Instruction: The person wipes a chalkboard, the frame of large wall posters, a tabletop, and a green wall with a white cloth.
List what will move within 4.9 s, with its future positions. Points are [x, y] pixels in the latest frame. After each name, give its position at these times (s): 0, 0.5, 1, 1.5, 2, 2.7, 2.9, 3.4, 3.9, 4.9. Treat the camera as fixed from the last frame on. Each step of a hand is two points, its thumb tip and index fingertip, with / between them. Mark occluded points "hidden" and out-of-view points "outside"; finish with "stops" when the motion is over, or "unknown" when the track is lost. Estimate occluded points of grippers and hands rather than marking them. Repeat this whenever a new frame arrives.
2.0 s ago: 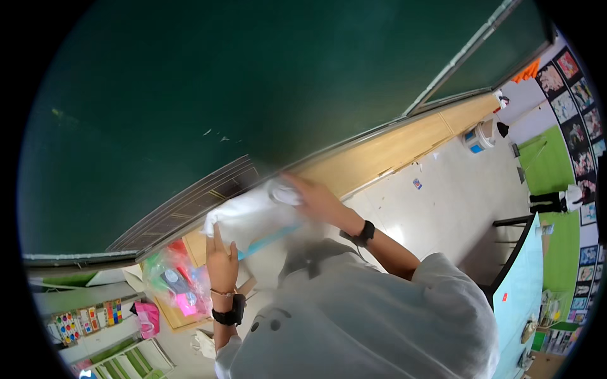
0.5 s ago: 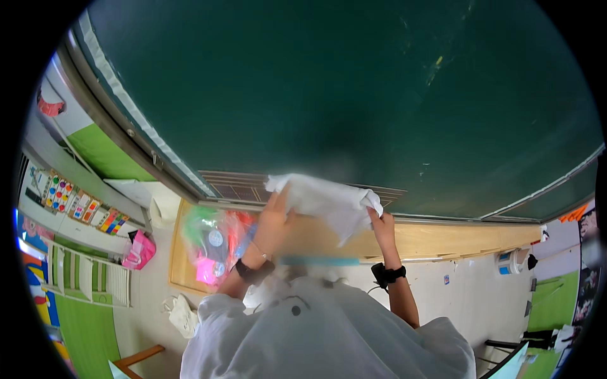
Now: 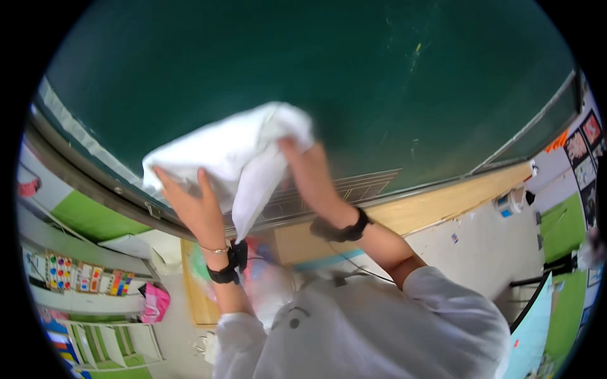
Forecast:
white cloth: [232, 152] [243, 218] [363, 196] [462, 160] [375, 151] [393, 48] [469, 70] [482, 143] [417, 190] [493, 121]
left hand: [202, 171]/[159, 165] [248, 228]/[225, 223] [345, 215]/[338, 200] [434, 195]/[434, 184] [365, 226]/[352, 208] [374, 129]/[370, 115] [437, 124]/[431, 125] [456, 158]/[459, 149] [400, 226]/[399, 218] [483, 150]/[457, 115]
right hand: [282, 140]/[273, 146] [283, 212]/[289, 220] [394, 187]/[393, 188] [487, 138]/[477, 137] [404, 126]/[398, 118] [456, 27]/[431, 16] [508, 63]/[497, 52] [498, 137]/[491, 131] [428, 179]/[423, 176] [509, 113]/[500, 106]

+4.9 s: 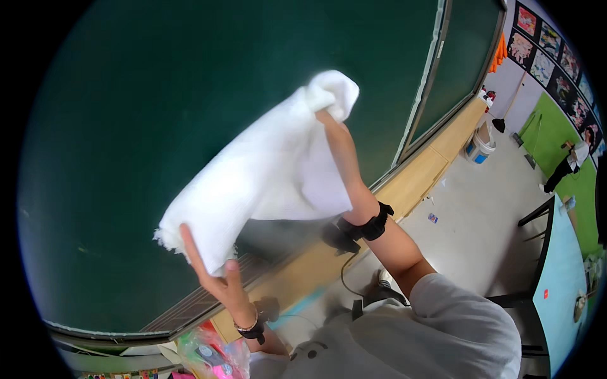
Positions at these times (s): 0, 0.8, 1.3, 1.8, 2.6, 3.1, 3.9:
white cloth: [261, 171] [394, 126] [389, 162] outside outside outside outside
left hand: [228, 258]/[179, 232] [363, 150]/[358, 143] [362, 181]/[356, 175] outside outside outside unknown
right hand: [317, 108]/[299, 110] [419, 99]/[408, 103] [420, 133]/[411, 141] [332, 349]/[332, 340] outside outside outside

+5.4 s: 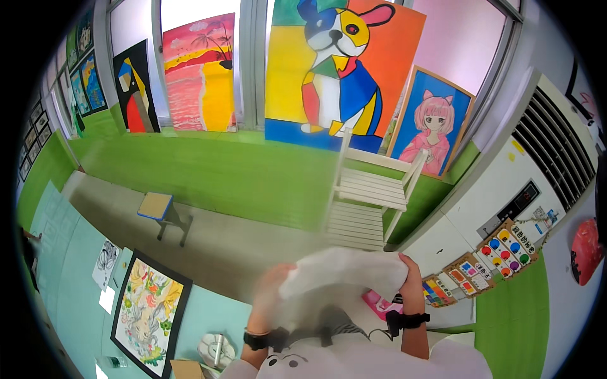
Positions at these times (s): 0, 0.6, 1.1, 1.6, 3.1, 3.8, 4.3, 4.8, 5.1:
white cloth: [343, 271] [303, 184] [307, 125] [287, 56] [281, 86] [272, 116] [296, 47] [291, 108] [278, 119]
left hand: [285, 270]/[291, 269] [260, 191]/[264, 192] [273, 128]/[277, 126] [267, 60]/[266, 58] [266, 90]/[264, 83] [259, 115]/[259, 111] [279, 60]/[277, 49] [267, 116]/[274, 107] [267, 110]/[272, 105]
right hand: [402, 253]/[393, 255] [344, 164]/[338, 165] [337, 121]/[335, 127] [308, 49]/[316, 45] [298, 84]/[305, 87] [287, 117]/[290, 116] [306, 48]/[311, 44] [301, 111]/[307, 108] [297, 131]/[299, 135]

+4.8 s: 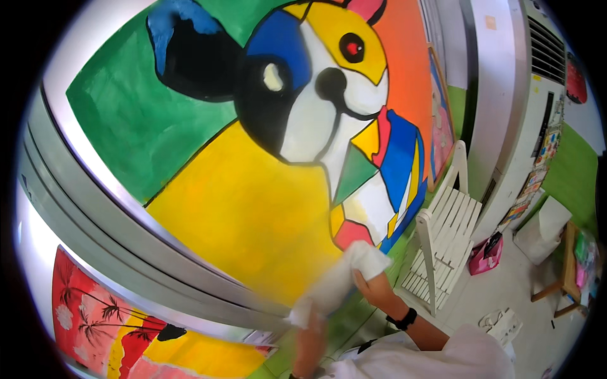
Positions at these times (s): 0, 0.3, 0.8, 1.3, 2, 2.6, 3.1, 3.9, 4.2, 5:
white cloth: [337, 280] [335, 305] [309, 291] [327, 304] outside [297, 369] [286, 378] outside outside [310, 342]
left hand: [325, 323]/[314, 304] [317, 320]/[307, 306] [285, 294]/[248, 295] [302, 307]/[271, 308] outside outside outside outside outside [302, 363]/[304, 349]
right hand: [359, 270]/[358, 257] [366, 285]/[364, 283] [335, 266]/[331, 266] [344, 280]/[341, 283] [316, 340]/[318, 340] [303, 357]/[293, 346] [295, 368]/[289, 358] outside outside [325, 339]/[325, 334]

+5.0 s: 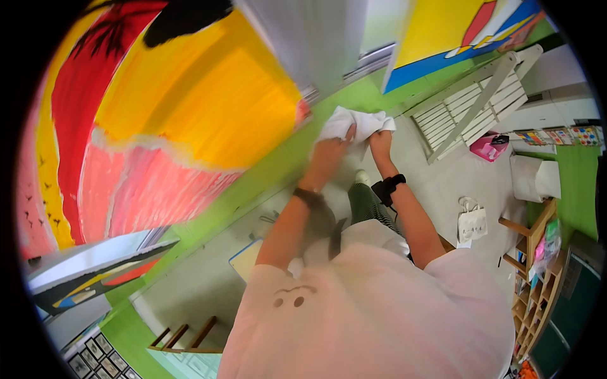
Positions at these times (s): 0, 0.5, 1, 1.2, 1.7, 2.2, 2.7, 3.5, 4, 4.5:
white cloth: [354, 124] [228, 219] [258, 202] [315, 156] [368, 116] [253, 201] [249, 221] [376, 148] [356, 175] [243, 215]
left hand: [340, 150]/[351, 129] [226, 236]/[226, 220] [247, 213]/[250, 198] [304, 175]/[315, 153] [365, 133]/[382, 112] [247, 213]/[251, 196] [234, 226]/[233, 212] [365, 161]/[369, 152] [310, 207]/[311, 201] [231, 240]/[227, 232]
right hand: [369, 126]/[370, 120] [243, 226]/[248, 225] [281, 198]/[281, 198] [334, 160]/[333, 162] [379, 128]/[378, 131] [265, 215]/[262, 213] [276, 219]/[274, 215] [407, 176]/[404, 171] [377, 154]/[374, 151] [246, 204]/[250, 199]

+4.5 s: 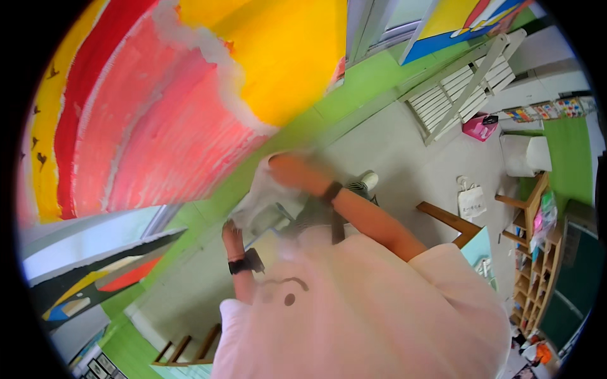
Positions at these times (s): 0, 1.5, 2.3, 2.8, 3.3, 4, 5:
white cloth: [261, 192] [392, 151] [391, 109] [372, 100] [371, 97] [329, 158] [407, 90]
left hand: [242, 226]/[237, 218] [353, 142]/[354, 134] [356, 124]/[358, 114] [356, 107]/[333, 94] [360, 101]/[342, 84] [312, 186]/[308, 187] [395, 104]/[393, 96]
right hand: [272, 171]/[275, 167] [419, 169]/[417, 157] [413, 90]/[415, 98] [373, 82]/[377, 84] [373, 75]/[372, 72] [339, 133]/[337, 129] [427, 95]/[425, 100]

